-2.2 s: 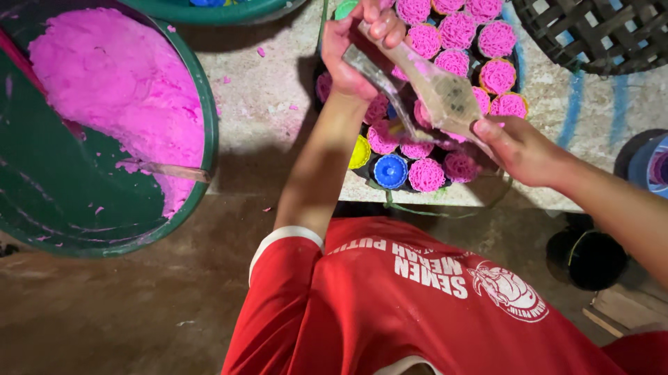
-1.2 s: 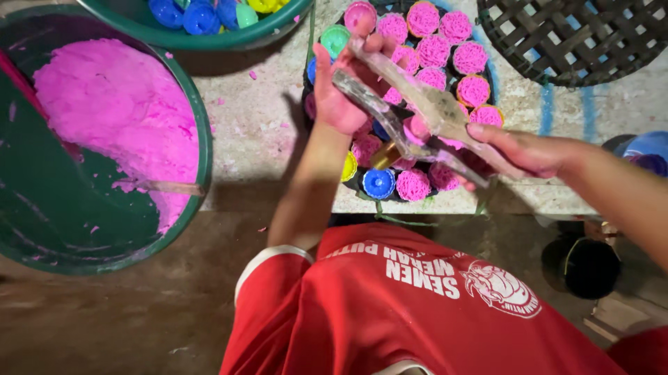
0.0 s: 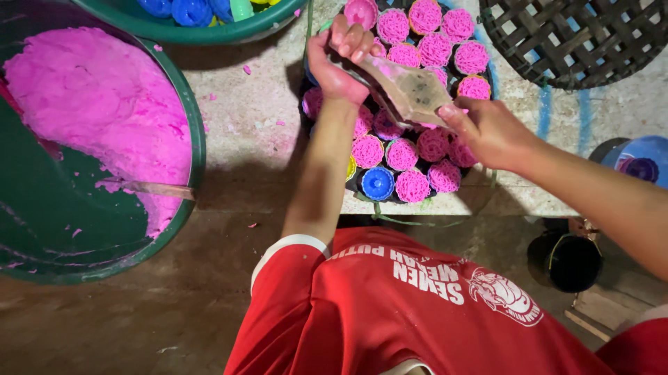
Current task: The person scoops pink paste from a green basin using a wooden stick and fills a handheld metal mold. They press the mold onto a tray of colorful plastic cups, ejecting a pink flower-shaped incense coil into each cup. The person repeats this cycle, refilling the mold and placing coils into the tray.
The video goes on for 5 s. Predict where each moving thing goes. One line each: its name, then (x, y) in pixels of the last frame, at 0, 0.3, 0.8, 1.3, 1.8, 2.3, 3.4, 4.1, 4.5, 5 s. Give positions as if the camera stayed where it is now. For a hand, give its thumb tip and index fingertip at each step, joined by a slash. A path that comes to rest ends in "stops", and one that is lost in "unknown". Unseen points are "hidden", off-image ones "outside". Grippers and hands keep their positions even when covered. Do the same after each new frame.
handheld hinged press mold: (411, 94) (416, 94) (415, 81) (413, 53) (315, 374) outside outside outside outside (12, 243)
wooden scooping stick: (155, 189) (155, 189) (155, 189) (155, 189) (155, 189) (155, 189) hidden hidden (231, 186) (142, 172)
left hand: (326, 31)/(335, 45) (330, 31)/(338, 46) (324, 23)/(345, 31) (340, 117)/(352, 83) (324, 335)/(346, 317) outside (10, 306)/outside (8, 302)/outside outside (95, 263)/outside
right hand: (443, 111)/(452, 113) (447, 108)/(462, 135) (452, 97)/(460, 115) (443, 86)/(442, 102) (391, 356)/(379, 288) outside (161, 201)/(181, 184) (251, 235)/(211, 237) (269, 224)/(223, 204) (95, 262)/(57, 248)

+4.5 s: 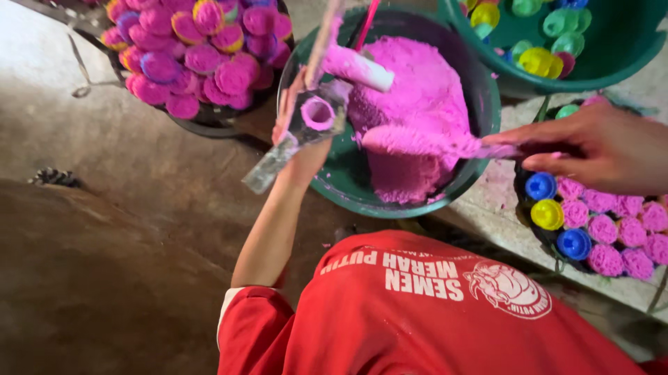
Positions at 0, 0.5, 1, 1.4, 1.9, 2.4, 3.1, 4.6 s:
handheld hinged press mold: (320, 99) (368, 101) (340, 76) (337, 73) (365, 99) (358, 116) (364, 122) (507, 153)
wooden scooping stick: (482, 148) (480, 97) (399, 100) (411, 124) (479, 107) (522, 123) (462, 146) hidden
left hand: (339, 117)/(308, 71) (383, 142)/(371, 85) (356, 99)/(334, 62) (355, 94)/(333, 58) (364, 119)/(360, 70) (369, 143)/(363, 99) (374, 151)/(372, 100) (444, 206)/(478, 193)
right hand: (535, 172)/(497, 147) (444, 125)/(420, 109) (422, 140)/(405, 97) (416, 135)/(412, 102) (422, 128)/(412, 120) (452, 148)/(438, 130) (403, 158)/(399, 142) (608, 131)/(614, 56)

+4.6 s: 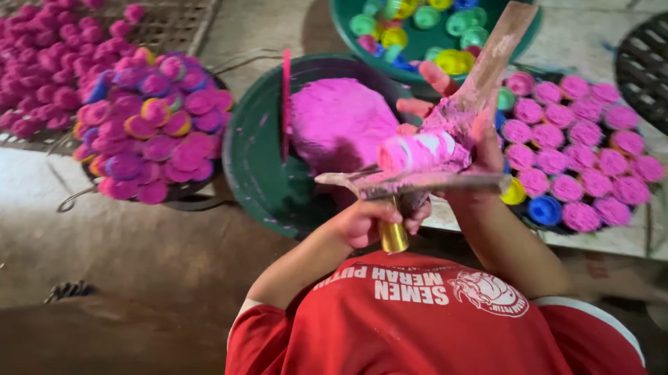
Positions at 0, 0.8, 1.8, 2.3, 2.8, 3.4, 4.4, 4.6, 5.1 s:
handheld hinged press mold: (423, 161) (634, 200) (615, 208) (595, 199) (601, 198) (619, 193) (597, 188) (589, 171) (570, 171)
left hand: (390, 221)/(419, 201) (608, 239)/(624, 208) (546, 132)/(568, 133) (536, 124)/(557, 129) (542, 119)/(557, 123) (561, 112)/(575, 117) (514, 121)/(556, 116) (499, 104)/(527, 115) (491, 117)/(502, 129)
right hand: (481, 127)/(474, 63) outside outside/(618, 267) (635, 233)/(598, 253) (644, 231)/(612, 253) (656, 227)/(627, 250) (637, 213)/(599, 244) (627, 185)/(612, 228) (608, 184)/(606, 204)

